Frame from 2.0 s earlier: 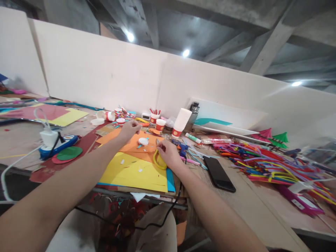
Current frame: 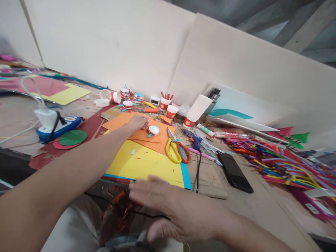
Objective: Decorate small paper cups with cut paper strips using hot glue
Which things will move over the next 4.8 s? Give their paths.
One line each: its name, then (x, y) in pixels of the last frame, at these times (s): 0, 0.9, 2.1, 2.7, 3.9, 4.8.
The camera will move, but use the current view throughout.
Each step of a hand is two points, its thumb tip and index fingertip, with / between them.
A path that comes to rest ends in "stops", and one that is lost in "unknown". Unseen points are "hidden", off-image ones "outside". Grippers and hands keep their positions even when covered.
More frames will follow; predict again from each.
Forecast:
small white paper cup base with teal strips: (154, 130) (154, 130) (164, 122) (162, 121) (153, 129) (153, 129)
left hand: (150, 118)/(149, 123) (151, 120)/(149, 123) (161, 115)/(159, 116) (162, 117)/(162, 117) (153, 121)/(150, 124) (154, 119)/(152, 122)
right hand: (148, 243)/(127, 195) (162, 137)/(160, 139) (164, 127)/(163, 129) (168, 125)/(166, 125) (178, 96)/(176, 96) (172, 93)/(171, 93)

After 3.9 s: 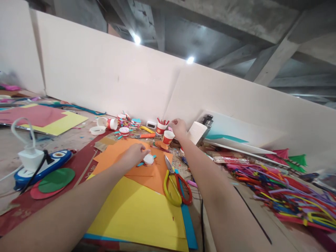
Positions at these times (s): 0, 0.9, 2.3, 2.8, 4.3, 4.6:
red paper strip: hidden hidden (153, 150) (153, 156) (160, 171) (160, 171)
left hand: (149, 150)/(146, 153) (149, 148)/(148, 151) (153, 143)/(152, 146) (160, 150)/(159, 156) (172, 164)/(165, 174) (173, 168)/(167, 176)
right hand: (173, 123)/(171, 123) (167, 120)/(166, 119) (151, 161)/(149, 165) (157, 168)/(155, 170) (170, 157)/(169, 161) (171, 156)/(170, 161)

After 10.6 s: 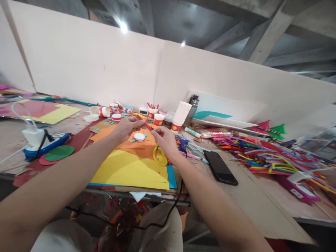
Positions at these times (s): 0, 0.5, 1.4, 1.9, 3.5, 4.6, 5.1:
red paper strip: (149, 127) (145, 128) (142, 129) (148, 124) (142, 126) stops
left hand: (147, 121)/(145, 124) (144, 119)/(144, 122) (140, 119)/(141, 120) (138, 112)/(148, 122) (145, 122)/(147, 123) stops
right hand: (152, 131)/(152, 134) (148, 136)/(149, 139) (146, 139)/(147, 143) (150, 134)/(151, 138) unknown

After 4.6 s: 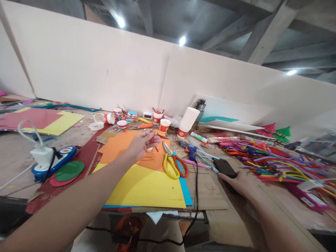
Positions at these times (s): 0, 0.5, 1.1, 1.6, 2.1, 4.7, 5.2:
red paper strip: (153, 137) (153, 138) (151, 138) (151, 139) (150, 139) (149, 139) (162, 146)
left hand: (153, 134)/(156, 135) (153, 135)/(156, 136) (151, 135)/(156, 135) (150, 135)/(155, 135) (151, 135)/(155, 135) (150, 134)/(153, 134) (165, 142)/(163, 145)
right hand: (218, 172)/(234, 176) (220, 174)/(233, 178) (231, 174)/(234, 178) (235, 169)/(234, 177) (236, 170)/(234, 177) unknown

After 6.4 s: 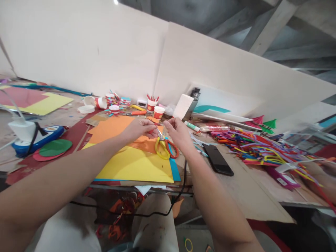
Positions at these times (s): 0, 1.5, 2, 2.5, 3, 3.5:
red paper strip: (159, 126) (142, 113) (144, 116) (144, 116) (144, 117) (145, 120)
scissors with yellow and red handles: (164, 143) (164, 133) stops
left hand: (159, 126)/(157, 129) (142, 110)/(144, 114) (143, 112)/(145, 116) (144, 112)/(144, 116) (144, 112)/(145, 117) (147, 116)/(146, 120)
right hand: (163, 124)/(165, 128) (157, 136)/(161, 142) (157, 136)/(162, 141) (159, 137)/(163, 144) (160, 137)/(158, 140) (158, 137)/(160, 143)

